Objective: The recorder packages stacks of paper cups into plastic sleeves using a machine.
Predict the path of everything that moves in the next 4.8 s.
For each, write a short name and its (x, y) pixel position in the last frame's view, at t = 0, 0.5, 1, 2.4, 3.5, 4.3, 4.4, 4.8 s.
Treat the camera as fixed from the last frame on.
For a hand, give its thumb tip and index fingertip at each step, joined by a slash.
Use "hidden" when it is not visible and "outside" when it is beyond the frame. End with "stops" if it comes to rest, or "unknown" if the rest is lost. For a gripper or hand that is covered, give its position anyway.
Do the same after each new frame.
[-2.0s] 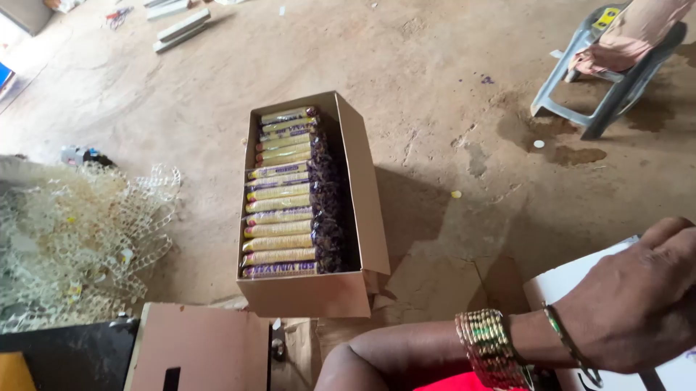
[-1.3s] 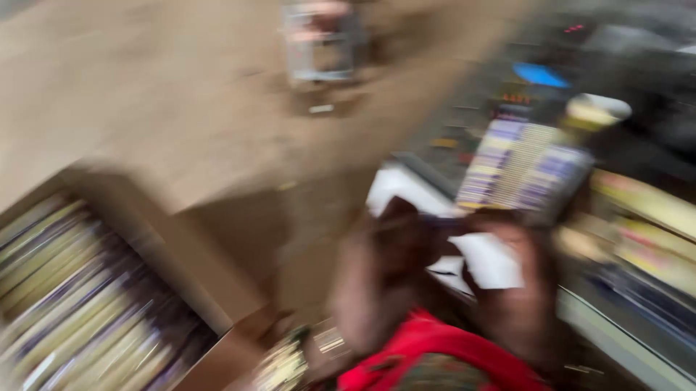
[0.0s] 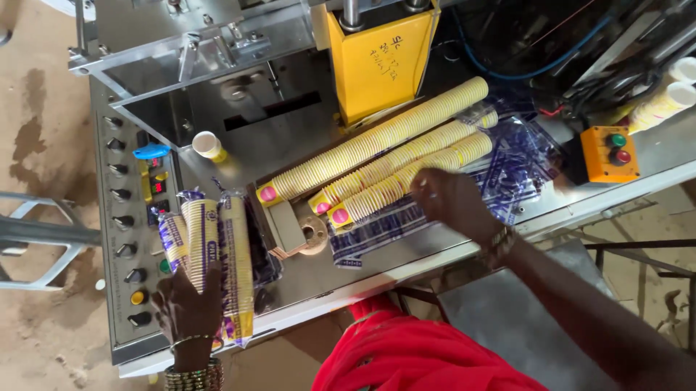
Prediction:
purple-printed clear plastic sleeve: hidden hidden hidden (397, 239) (374, 240) (352, 258) (345, 248) (331, 293)
left hand: (221, 268)/(190, 272) (248, 263)/(223, 258) (295, 272)/(281, 256) (363, 225)/(356, 237) (356, 255)/(340, 270) (343, 254)/(344, 242) (338, 255)/(335, 238) (291, 283)/(293, 281)
right hand: (413, 189)/(416, 187) (388, 152)/(384, 135) (449, 141)/(446, 117) (400, 227)/(399, 231) (361, 222)/(363, 213) (349, 254)/(350, 228) (352, 258)/(356, 246) (353, 169)/(351, 144)

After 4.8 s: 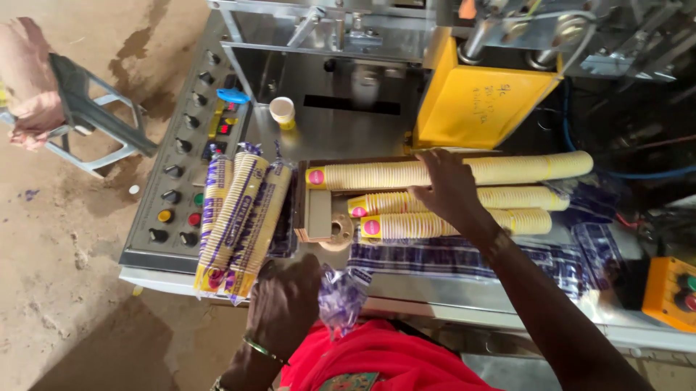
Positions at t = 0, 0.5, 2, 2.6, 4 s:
stack of yellow paper cups: (370, 175) (357, 198) outside outside outside
purple-printed clear plastic sleeve: (343, 295) (281, 243) outside outside outside
left hand: (309, 269)/(313, 268) (270, 187)/(270, 181) outside outside outside
right hand: (408, 188)/(417, 164) (381, 240)/(393, 217) outside outside outside

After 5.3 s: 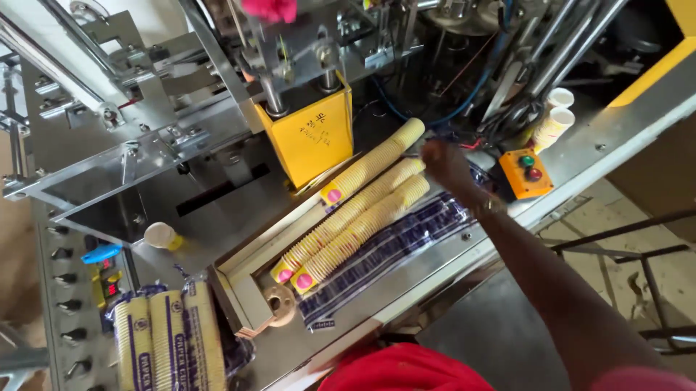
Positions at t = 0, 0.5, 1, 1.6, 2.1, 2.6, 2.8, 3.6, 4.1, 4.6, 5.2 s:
stack of yellow paper cups: (373, 163) (320, 210) (277, 238) (277, 238) (271, 244) (269, 247) (266, 248) stops
purple-printed clear plastic sleeve: hidden hidden (406, 138) (356, 315) (328, 309) (320, 324) (326, 340) (315, 305) (311, 323) (318, 329) (317, 336)
right hand: (422, 159)/(421, 154) (401, 153)/(390, 142) (419, 140)/(420, 137) (355, 305)/(357, 296) (326, 215)/(317, 201) (323, 215)/(315, 207) (332, 206)/(314, 206) (324, 291)/(311, 283) (329, 305)/(333, 316) (299, 289)/(301, 298) (294, 301)/(289, 293)

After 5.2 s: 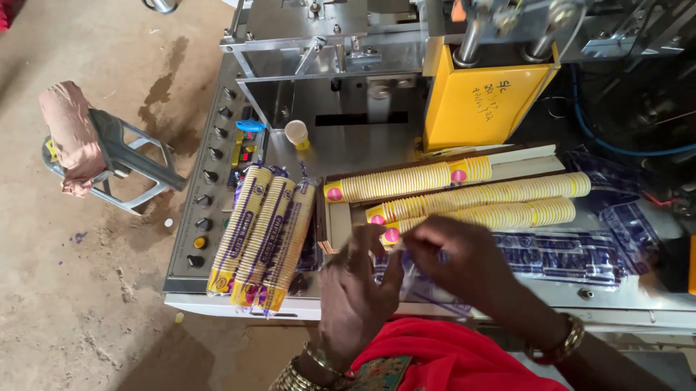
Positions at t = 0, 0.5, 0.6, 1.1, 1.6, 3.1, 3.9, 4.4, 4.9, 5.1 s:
stack of yellow paper cups: (387, 182) (387, 182) (387, 182) (387, 182) (387, 182) (393, 318) outside outside outside outside
purple-printed clear plastic sleeve: (419, 285) (411, 274) (402, 272) (388, 288) (384, 287) (330, 313) (300, 294) outside outside outside
left hand: (393, 250)/(383, 248) (378, 268)/(385, 250) (361, 243)/(366, 238) (331, 263)/(334, 252) (363, 245)/(355, 221) (334, 215)/(354, 209) (327, 387)/(347, 345) outside outside outside
right hand: (412, 243)/(410, 234) (426, 251)/(434, 243) (412, 295)/(418, 268) (406, 282)/(413, 286) (390, 256)/(399, 280) (402, 254)/(393, 238) (398, 352)/(413, 351) unknown

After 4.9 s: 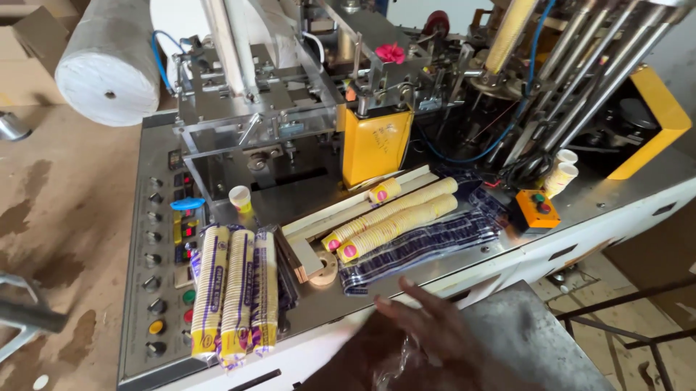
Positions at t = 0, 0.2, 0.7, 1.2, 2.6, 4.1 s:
stack of yellow paper cups: (403, 357) (397, 358) (398, 375) (334, 346) (287, 269) (305, 248)
long stack of yellow paper cups: (398, 226) (398, 226) (398, 226) (398, 226) (398, 226) (365, 195)
purple-printed clear plastic sleeve: (400, 364) (403, 318) (379, 364) (329, 331) (287, 268) (305, 248)
left hand: (411, 356)/(397, 292) (397, 331)/(397, 305) (327, 324)/(332, 306) (330, 333)/(327, 323) (304, 308)/(282, 296) (345, 222)/(330, 189)

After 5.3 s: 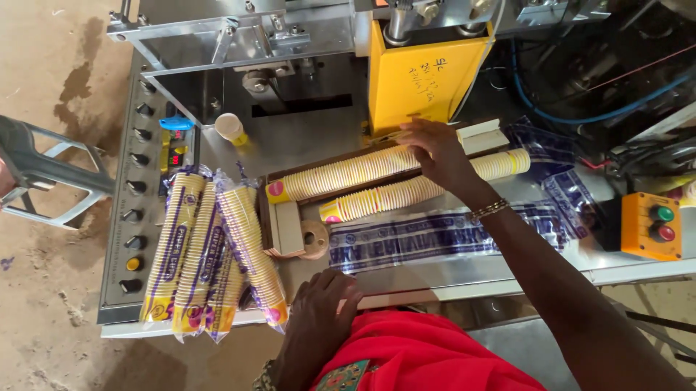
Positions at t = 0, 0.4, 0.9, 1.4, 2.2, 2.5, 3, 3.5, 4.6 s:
bunch of purple-printed plastic sleeves: (563, 185) (563, 185) (563, 185) (567, 161) (476, 221) (482, 252) (461, 220) (465, 223) (509, 199)
left hand: (359, 296)/(352, 287) (364, 298)/(357, 292) (364, 297)/(359, 288) (371, 300)/(369, 286) (438, 254)/(405, 200) (404, 228)/(396, 201) (364, 221)/(361, 229) (382, 215)/(381, 208) (410, 229)/(406, 229)
right hand: (407, 151)/(399, 143) (405, 166)/(399, 154) (414, 164)/(405, 143) (578, 161)/(608, 135) (478, 200)/(477, 186) (464, 223)/(477, 210) (529, 187)/(530, 188) (525, 166)/(535, 164) (618, 159)/(616, 161)

